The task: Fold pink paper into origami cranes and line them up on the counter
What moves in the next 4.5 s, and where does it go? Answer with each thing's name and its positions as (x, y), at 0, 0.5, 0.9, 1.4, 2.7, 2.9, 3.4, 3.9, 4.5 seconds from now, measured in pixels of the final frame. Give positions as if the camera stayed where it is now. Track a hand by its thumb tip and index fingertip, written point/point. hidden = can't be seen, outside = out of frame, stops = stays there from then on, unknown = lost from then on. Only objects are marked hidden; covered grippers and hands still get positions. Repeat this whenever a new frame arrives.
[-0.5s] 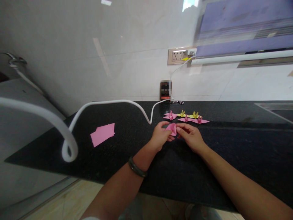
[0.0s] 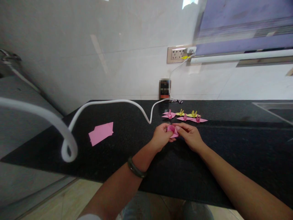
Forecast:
left hand: (174, 132)/(174, 128) (175, 130)/(174, 129) (176, 130)/(175, 131) (177, 132)/(176, 132) (176, 133)/(176, 133) (175, 134)/(175, 133) (175, 134)/(174, 134) (175, 134)/(175, 133) (176, 135)/(175, 136)
right hand: (177, 129)/(173, 125) (176, 130)/(171, 127) (177, 128)/(172, 129) (176, 128)/(172, 129) (178, 127)/(176, 130) (180, 125)/(179, 127) (177, 127)/(177, 130) (175, 129)/(173, 131) (177, 127)/(178, 134)

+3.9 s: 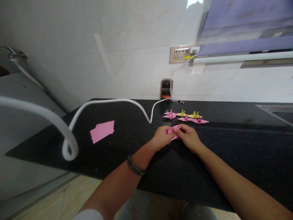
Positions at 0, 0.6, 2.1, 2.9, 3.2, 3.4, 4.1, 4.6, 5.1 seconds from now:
folded pink origami paper: (173, 133) (174, 134) (173, 135) (173, 130) (174, 129) (174, 129) (175, 129) (179, 128) (178, 128)
left hand: (175, 134)/(175, 134) (176, 136)/(175, 136) (178, 137)/(175, 137) (173, 131)/(173, 126) (174, 130)/(173, 127) (172, 129)/(172, 126) (174, 130)/(173, 125) (174, 128)/(174, 127) (173, 128)/(173, 127)
right hand: (175, 130)/(174, 131) (178, 127)/(178, 135) (174, 131)/(173, 135) (178, 127)/(177, 130) (175, 129)/(175, 131) (177, 128)/(177, 132) (178, 127)/(177, 132) (187, 123)/(185, 130) (181, 125)/(182, 121)

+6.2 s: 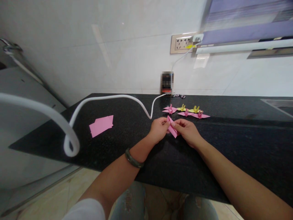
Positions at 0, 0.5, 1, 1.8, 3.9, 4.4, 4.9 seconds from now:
folded pink origami paper: (172, 128) (173, 128) (171, 131) (168, 127) (168, 123) (166, 124) (169, 125)
left hand: (171, 122)/(172, 123) (173, 120)/(174, 124) (173, 120)/(172, 123) (167, 117)/(167, 120) (165, 115)/(165, 121) stops

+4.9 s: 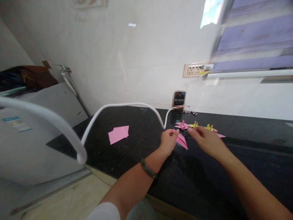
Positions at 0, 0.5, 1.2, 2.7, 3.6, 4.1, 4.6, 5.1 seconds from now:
left hand: (179, 131)/(178, 137) (181, 133)/(180, 138) (185, 138)/(188, 141) (184, 137)/(184, 137) (186, 139)/(186, 136) (185, 139)/(186, 136) (185, 140)/(186, 135) (186, 139)/(186, 142)
right hand: (188, 135)/(190, 140) (184, 143)/(187, 150) (188, 139)/(185, 140) (193, 134)/(190, 142) (192, 134)/(191, 142) (192, 135)/(191, 142) (193, 135)/(189, 142) (187, 139)/(185, 139)

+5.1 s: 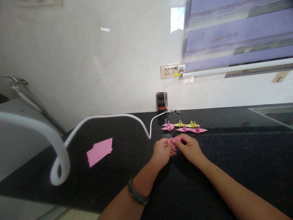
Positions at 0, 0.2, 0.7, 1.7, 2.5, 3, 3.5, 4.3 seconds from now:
left hand: (174, 142)/(175, 144) (173, 141)/(174, 143) (173, 141)/(174, 141) (170, 139)/(171, 138) (173, 141)/(176, 141) (174, 143)/(176, 144) (170, 138)/(173, 142) (170, 137)/(173, 140)
right hand: (174, 141)/(173, 141) (174, 141)/(173, 142) (176, 138)/(175, 141) (176, 140)/(175, 139) (175, 139)/(174, 136) (177, 138)/(175, 135) (177, 139)/(176, 138) (178, 137)/(175, 138)

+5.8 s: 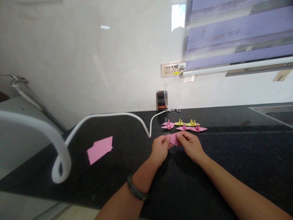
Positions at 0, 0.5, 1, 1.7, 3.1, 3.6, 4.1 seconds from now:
right hand: (178, 135)/(176, 140) (179, 137)/(176, 136) (178, 140)/(177, 141) (176, 140)/(174, 139) (174, 143)/(177, 142) (173, 147)/(173, 144) (173, 147)/(172, 144)

